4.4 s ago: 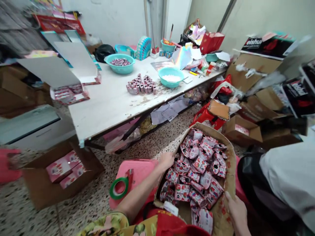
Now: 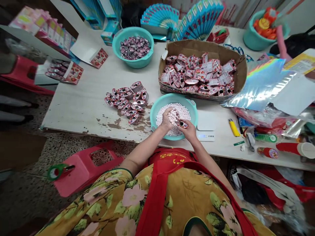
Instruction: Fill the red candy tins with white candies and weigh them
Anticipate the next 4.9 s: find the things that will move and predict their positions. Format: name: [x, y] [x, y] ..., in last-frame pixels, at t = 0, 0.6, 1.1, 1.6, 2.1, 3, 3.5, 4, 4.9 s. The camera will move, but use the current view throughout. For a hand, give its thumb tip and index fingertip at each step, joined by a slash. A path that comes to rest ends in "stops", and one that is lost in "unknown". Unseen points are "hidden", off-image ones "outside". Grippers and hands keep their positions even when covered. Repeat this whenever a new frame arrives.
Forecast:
red candy tin: [182, 123] [182, 116] [181, 116] [180, 114] [183, 115] [196, 117] [210, 117] stops
red candy tin: hidden hidden hidden hidden hidden hidden hidden [211, 80] [179, 119]
left hand: [173, 107]/[174, 110] [176, 97]/[175, 105] [177, 94]/[176, 104] [178, 93]/[176, 102] [184, 92]/[182, 103] [182, 97]/[180, 106] [177, 122]/[171, 119] [170, 108]/[174, 114] [176, 98]/[175, 106]
right hand: [178, 126]/[180, 120] [176, 119]/[179, 114] [177, 119]/[178, 113] [176, 117]/[177, 112] [178, 117]/[179, 112] [193, 119]/[194, 114] [213, 103]/[218, 97] [210, 86]/[215, 78] [176, 122]/[177, 116]

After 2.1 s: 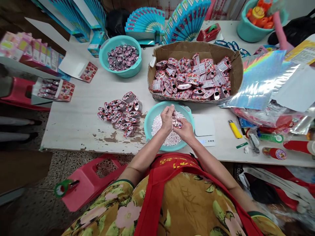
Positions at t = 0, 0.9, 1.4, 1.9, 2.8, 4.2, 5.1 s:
red candy tin: [178, 123] [191, 125] [206, 122] stops
red candy tin: hidden hidden hidden [204, 82] [176, 127] [177, 121] [177, 128]
left hand: [174, 103]/[174, 113] [173, 106]/[173, 115] [174, 129]/[168, 126] [164, 118]/[169, 122] [166, 109]/[167, 117] [170, 101]/[170, 111] [171, 106]/[171, 113]
right hand: [173, 127]/[174, 120] [188, 128]/[189, 122] [208, 108]/[213, 101] [202, 91]/[207, 81] [171, 132]/[172, 125] [174, 126]/[175, 121] [176, 133]/[175, 125]

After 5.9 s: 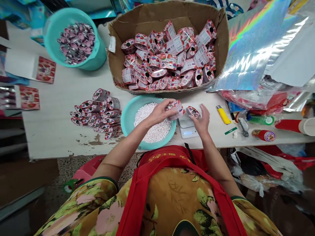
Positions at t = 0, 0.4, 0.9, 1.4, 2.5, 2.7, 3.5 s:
red candy tin: [193, 113] [160, 130] [162, 137] [193, 140] [209, 145] [208, 145] [204, 148]
red candy tin: [175, 109] [193, 111] stops
left hand: [177, 112]/[177, 102] [153, 118]/[160, 122] [152, 122]/[153, 118] [162, 126]/[161, 125] [189, 109]/[194, 108] [173, 110]/[175, 109] [167, 119]/[166, 119]
right hand: [189, 114]/[198, 105] [156, 134]/[162, 129] [158, 146]/[160, 134] [188, 144]/[193, 136] [203, 147]/[207, 141] [202, 147]/[208, 141] [199, 149]/[205, 144]

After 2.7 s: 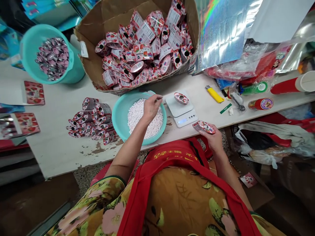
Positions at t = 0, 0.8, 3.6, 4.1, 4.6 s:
red candy tin: [204, 128] [202, 132] [179, 102] stops
left hand: [161, 101]/[163, 99] [157, 112]/[157, 112] unknown

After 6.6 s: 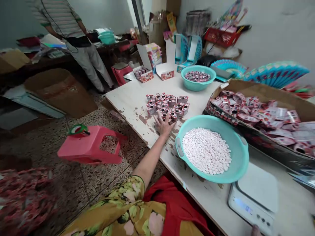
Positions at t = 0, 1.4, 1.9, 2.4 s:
cluster of upright red candy tins: [167, 107] [163, 101] [164, 100] [161, 99]
left hand: [174, 122]/[169, 114] [181, 104]/[184, 100] [179, 106]/[182, 104] [178, 101]/[176, 100]

